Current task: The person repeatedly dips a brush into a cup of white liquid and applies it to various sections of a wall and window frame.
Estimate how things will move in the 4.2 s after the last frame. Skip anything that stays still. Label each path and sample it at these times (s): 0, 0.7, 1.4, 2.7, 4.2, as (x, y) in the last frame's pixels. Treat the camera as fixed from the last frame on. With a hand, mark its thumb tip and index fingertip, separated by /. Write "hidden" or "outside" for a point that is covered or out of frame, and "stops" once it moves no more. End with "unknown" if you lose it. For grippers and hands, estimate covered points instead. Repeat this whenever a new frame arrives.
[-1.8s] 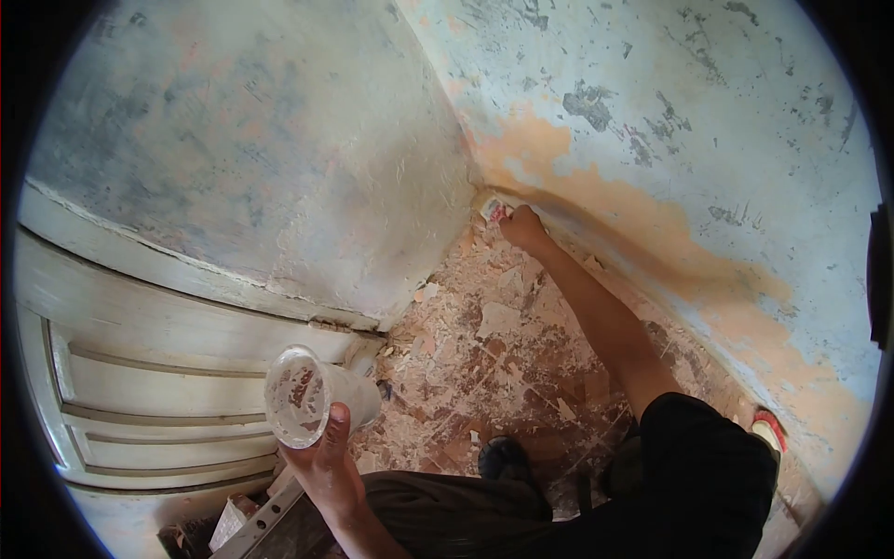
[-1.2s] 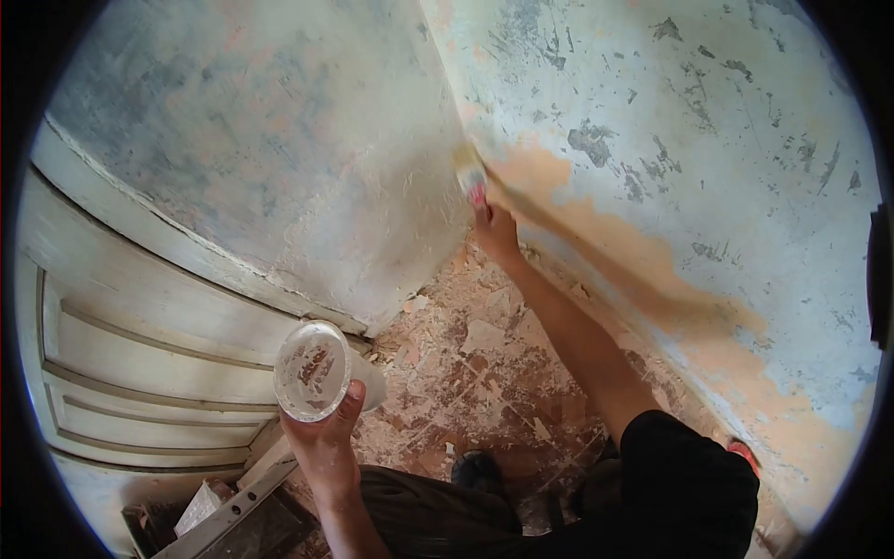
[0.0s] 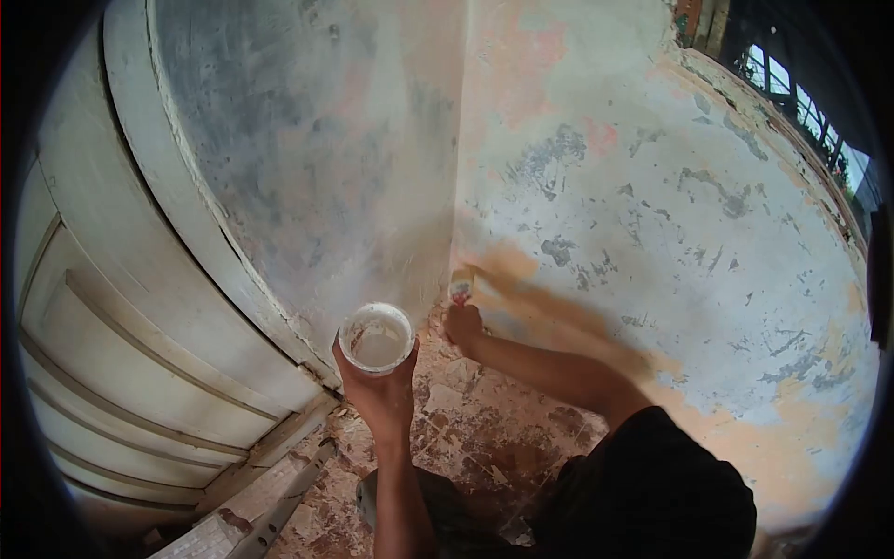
white plastic cup: (377, 340) (400, 321) (395, 316) (414, 309) (354, 342)
red-handled paintbrush: (461, 293) (408, 311) (462, 310) (478, 315) outside
left hand: (412, 343)/(358, 324) (422, 333)/(370, 296) (426, 328)/(370, 296) (451, 319)/(391, 290) (391, 350)/(330, 324)
right hand: (449, 303)/(448, 309) (456, 306)/(449, 295) (500, 298)/(500, 330) (523, 338)/(520, 314) outside

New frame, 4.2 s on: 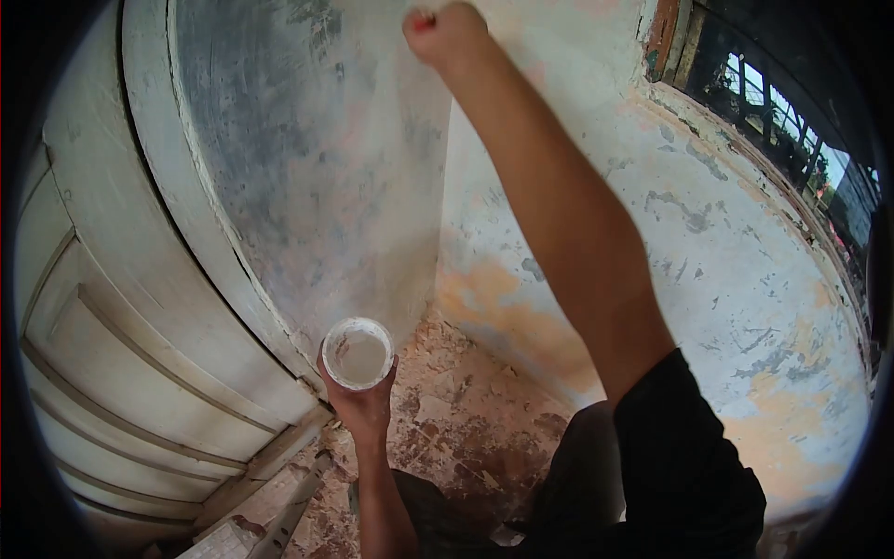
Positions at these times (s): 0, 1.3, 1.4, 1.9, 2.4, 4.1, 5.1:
white plastic cup: (358, 354) (343, 372) (339, 378) (351, 364) (337, 376) (343, 389) (346, 368)
red-handled paintbrush: (425, 22) (487, 66) (472, 176) (438, 188) (484, 197) hidden (431, 296)
left hand: (392, 360)/(335, 337) (382, 376)/(316, 357) (381, 381)/(311, 361) (388, 368)/(324, 345) (376, 379)/(309, 359) (380, 396)/(312, 373) (384, 370)/(325, 351)
right hand: (433, 12)/(432, 12) (445, 70)/(441, 84) (451, 187)/(459, 184) (435, 168)/(428, 171) (464, 210)/(483, 192) (452, 107)/(446, 121) (429, 284)/(434, 289)

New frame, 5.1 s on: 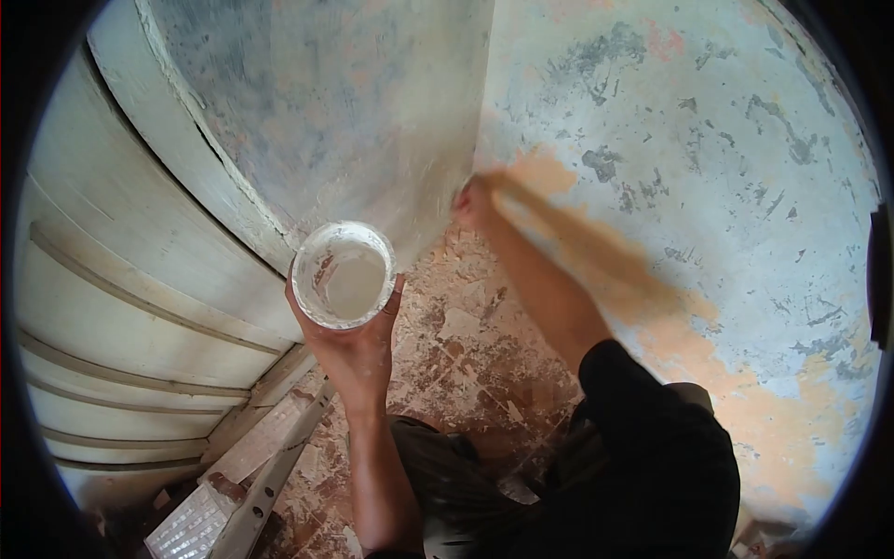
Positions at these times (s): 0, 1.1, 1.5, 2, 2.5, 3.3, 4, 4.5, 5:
white plastic cup: (344, 275) (404, 252) (441, 262) (479, 266) (476, 267) (444, 248) (434, 246) (385, 266) hidden
red-handled paintbrush: (465, 191) outside (545, 243) (511, 259) (567, 263) (547, 251) (587, 85) (474, 133) hidden
left hand: (397, 278)/(315, 252) (451, 269)/(389, 230) (473, 289)/(420, 229) (507, 294)/(451, 224) (500, 287)/(447, 217) (495, 268)/(419, 215) (486, 260)/(403, 219) (445, 276)/(350, 241) unknown
right hand: (464, 177)/(470, 183) outside (623, 260)/(632, 263) (573, 265)/(589, 259) (612, 246)/(597, 291) (603, 291)/(598, 263) (554, 111)/(564, 116) (481, 110)/(470, 105) unknown

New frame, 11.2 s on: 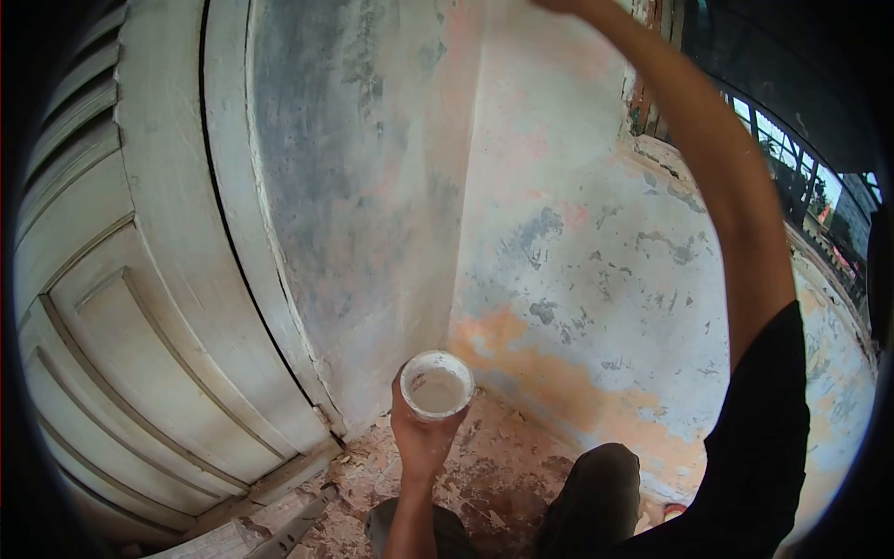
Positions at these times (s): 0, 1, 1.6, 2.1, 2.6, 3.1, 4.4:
white plastic cup: hidden hidden (430, 388) (428, 392) (441, 378) (556, 409) (574, 407)
red-handled paintbrush: hidden hidden (548, 224) (539, 246) (538, 389) (672, 387) (618, 406)

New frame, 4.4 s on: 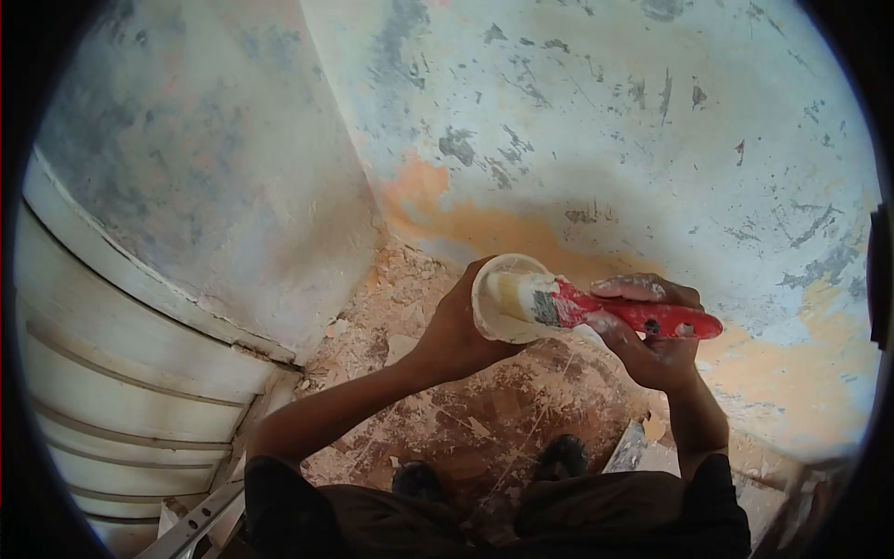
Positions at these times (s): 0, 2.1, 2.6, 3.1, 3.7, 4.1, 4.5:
white plastic cup: (511, 299) hidden hidden (223, 158) (133, 191) (156, 192) (172, 217)
red-handled paintbrush: (580, 306) hidden hidden (442, 19) outside (426, 168) (428, 280)

